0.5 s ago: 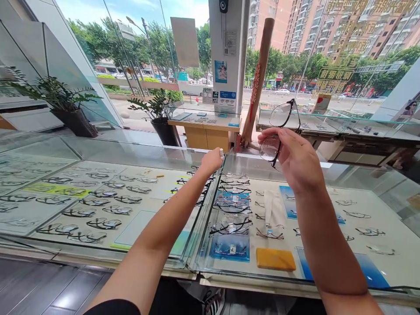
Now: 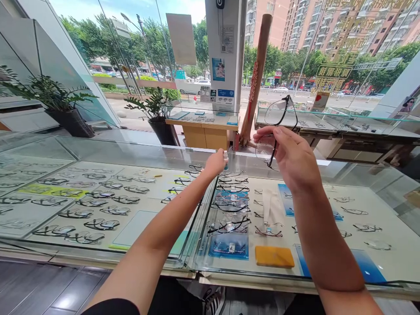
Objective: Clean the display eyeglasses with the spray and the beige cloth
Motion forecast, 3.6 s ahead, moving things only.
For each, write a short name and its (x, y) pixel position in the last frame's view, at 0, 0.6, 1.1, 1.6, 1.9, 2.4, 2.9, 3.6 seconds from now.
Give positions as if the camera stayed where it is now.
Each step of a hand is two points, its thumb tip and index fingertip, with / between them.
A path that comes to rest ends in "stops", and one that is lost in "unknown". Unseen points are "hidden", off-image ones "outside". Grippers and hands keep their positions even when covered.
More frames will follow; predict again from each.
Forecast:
black-framed eyeglasses: (279, 129) (276, 129) (281, 128) (285, 127) (287, 126) (287, 126) (290, 126) (282, 130)
small white spray bottle: (225, 159) (232, 160) (239, 162) (239, 162) (239, 162) (239, 162) (239, 162) hidden
beige cleaning cloth: (273, 207) (273, 207) (273, 207) (273, 207) (273, 207) (275, 208) (271, 202) (251, 152)
left hand: (226, 161)/(224, 156) (233, 163)/(231, 158) (274, 196)/(270, 190) (282, 209)/(267, 207) (280, 217)/(273, 202) (271, 201)/(265, 201) (261, 190)/(260, 186) (244, 138)/(245, 139)
right hand: (271, 126)/(257, 135) (271, 127)/(257, 135) (278, 123)/(262, 132) (282, 121)/(264, 131) (285, 119)/(263, 130) (285, 119)/(264, 131) (286, 120)/(266, 130) (277, 125)/(262, 134)

